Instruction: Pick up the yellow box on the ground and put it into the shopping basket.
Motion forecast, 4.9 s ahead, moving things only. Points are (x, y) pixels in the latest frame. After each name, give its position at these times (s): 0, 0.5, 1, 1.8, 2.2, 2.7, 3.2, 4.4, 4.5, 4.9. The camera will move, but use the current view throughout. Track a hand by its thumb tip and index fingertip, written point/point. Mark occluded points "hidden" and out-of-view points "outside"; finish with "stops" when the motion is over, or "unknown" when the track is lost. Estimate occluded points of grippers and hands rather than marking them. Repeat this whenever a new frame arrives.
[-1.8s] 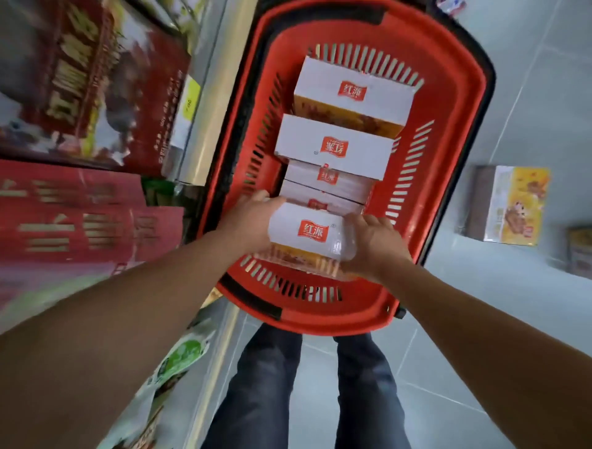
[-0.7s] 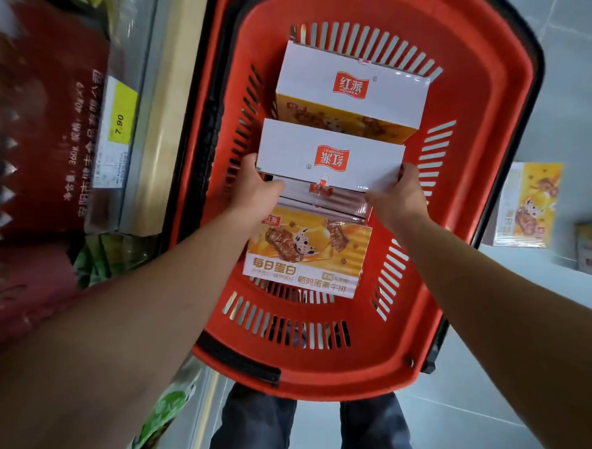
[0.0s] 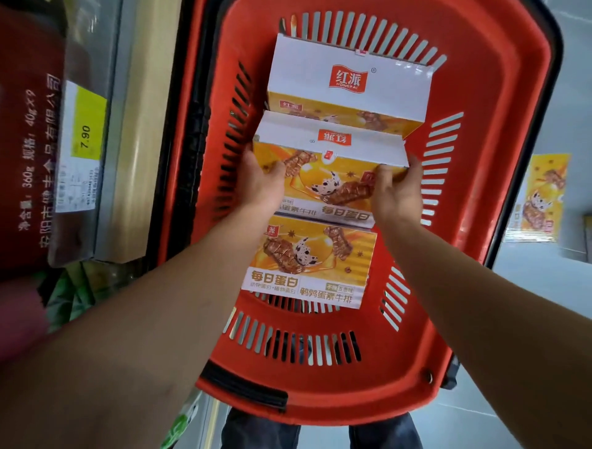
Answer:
yellow and white snack box: (328, 171) (329, 179) (322, 187) (327, 204) stops
left hand: (281, 157)/(256, 143) (277, 190)/(263, 186) (280, 221)/(265, 190) outside/(581, 179) outside outside/(590, 167) (523, 178)/(516, 164) unknown
right hand: (383, 163)/(397, 159) (367, 201)/(386, 193) (337, 242)/(363, 199) outside outside outside (528, 224)/(521, 228) unknown

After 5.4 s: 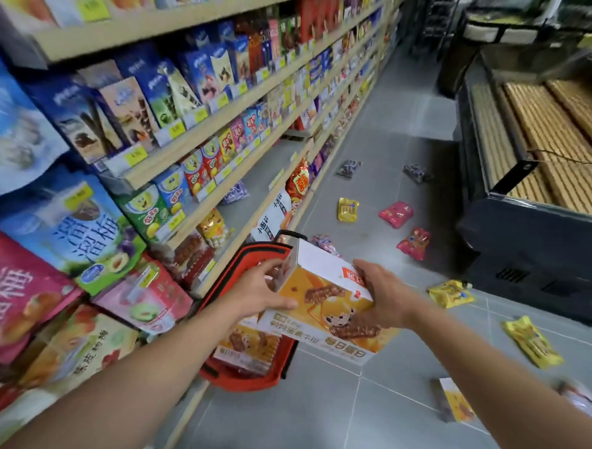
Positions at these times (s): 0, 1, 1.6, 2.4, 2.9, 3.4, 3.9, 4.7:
yellow and white snack box: (328, 304) (218, 303) (263, 273) (277, 271) (278, 269) (274, 265) stops
left hand: (299, 305)/(287, 264) (175, 313)/(190, 261) (238, 266)/(245, 235) (254, 263)/(262, 241) (263, 258)/(261, 238) (268, 247)/(268, 232) (329, 306)/(331, 279) (586, 405)/(567, 361)
right hand: (348, 320)/(350, 261) (194, 316)/(219, 268) (258, 269)/(273, 243) (280, 270)/(286, 247) (276, 267)/(289, 245) (276, 263)/(296, 245) (349, 346)/(374, 319) outside

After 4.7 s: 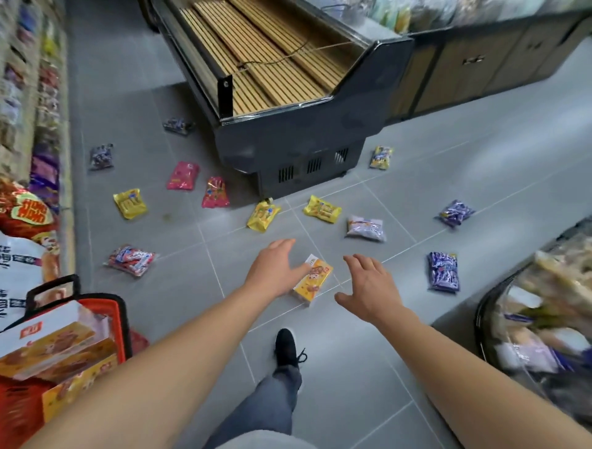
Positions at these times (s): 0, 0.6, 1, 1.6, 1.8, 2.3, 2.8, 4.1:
yellow and white snack box: (313, 279) (313, 279) (313, 279) (313, 279) (313, 279) (310, 278) (306, 256) (302, 210)
left hand: (307, 263)/(291, 237) (316, 193)/(302, 182) (317, 187)/(299, 186) (311, 231)/(299, 233) (309, 251)/(301, 253) (304, 280)/(298, 288) (299, 262)/(286, 264) (285, 219)/(256, 243)
right hand: (334, 290)/(346, 253) (340, 205)/(345, 183) (342, 191)/(339, 176) (329, 226)/(324, 219) (323, 246)/(319, 238) (313, 269)/(318, 260) (312, 246)/(321, 247) (325, 214)/(288, 203)

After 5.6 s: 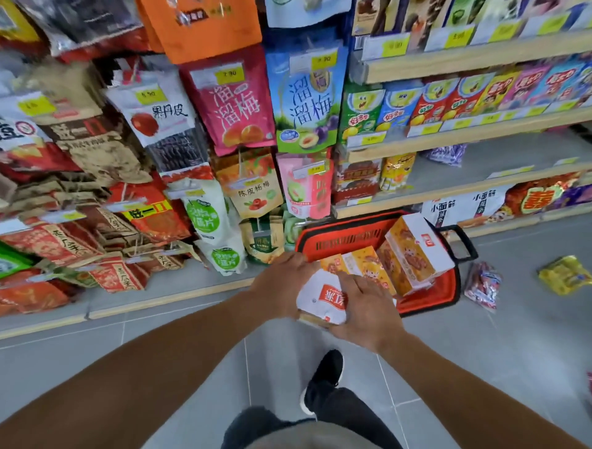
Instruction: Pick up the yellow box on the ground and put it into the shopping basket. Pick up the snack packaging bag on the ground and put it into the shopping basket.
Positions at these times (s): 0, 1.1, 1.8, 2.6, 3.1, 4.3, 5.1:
yellow and white snack box: (328, 298) (387, 254) (391, 257) (385, 263) stops
left hand: (302, 315)/(318, 261) (368, 243)/(394, 234) (370, 253)/(389, 242) (389, 245)/(398, 233) (445, 258)/(471, 249) outside unknown
right hand: (324, 320)/(339, 268) (381, 264)/(407, 250) (386, 269)/(403, 258) (393, 267)/(414, 262) (450, 313)/(503, 327) unknown

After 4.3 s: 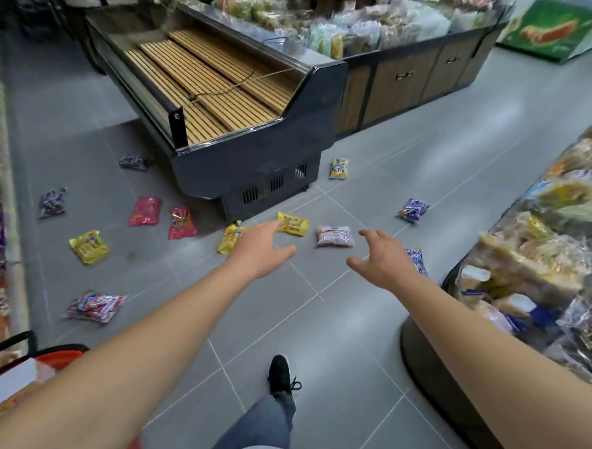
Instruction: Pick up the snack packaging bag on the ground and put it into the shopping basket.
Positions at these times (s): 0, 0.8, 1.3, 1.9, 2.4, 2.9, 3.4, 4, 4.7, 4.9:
whitish snack bag with orange stripe: (335, 236) (335, 236) (335, 236) (335, 236) (335, 236) (334, 236) (338, 212) (345, 143) (306, 144) (293, 169)
left hand: (292, 247)/(282, 219) (341, 159)/(332, 149) (352, 148)/(341, 145) (338, 160)/(329, 163) (334, 206)/(329, 208) (327, 230)/(321, 237) (328, 210)/(325, 212) (333, 140)/(328, 143) (309, 142)/(300, 160) (301, 179)/(295, 190)
right hand: (349, 259)/(361, 233) (371, 170)/(378, 162) (376, 157)/(380, 154) (355, 164)/(359, 165) (348, 209)/(350, 209) (341, 230)/(347, 236) (346, 204)/(348, 211) (356, 136)/(357, 142) (301, 128)/(304, 134) (285, 148)/(284, 157)

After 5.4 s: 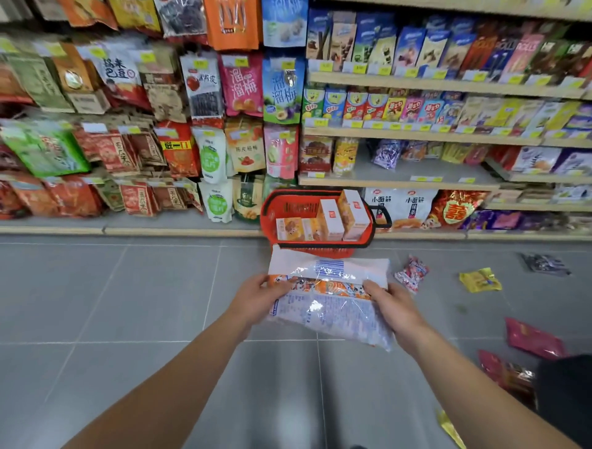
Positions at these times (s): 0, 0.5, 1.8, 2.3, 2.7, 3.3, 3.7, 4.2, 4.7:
whitish snack bag with orange stripe: (329, 294) (315, 233) (321, 221) (341, 224) (343, 226) (339, 228) (337, 231) (334, 229) (332, 229)
left hand: (291, 284)/(286, 284) (289, 227)/(286, 229) (304, 213)/(302, 214) (327, 220)/(323, 227) (327, 224)/(323, 230) (323, 225)/(322, 228) (321, 225)/(315, 235) (319, 235)/(319, 234) (318, 235)/(318, 234)
right hand: (362, 282)/(362, 291) (336, 222)/(336, 230) (335, 217)/(342, 224) (358, 221)/(359, 225) (355, 221)/(357, 225) (352, 224)/(355, 229) (348, 225)/(353, 232) (348, 223)/(350, 227) (343, 226)/(348, 224)

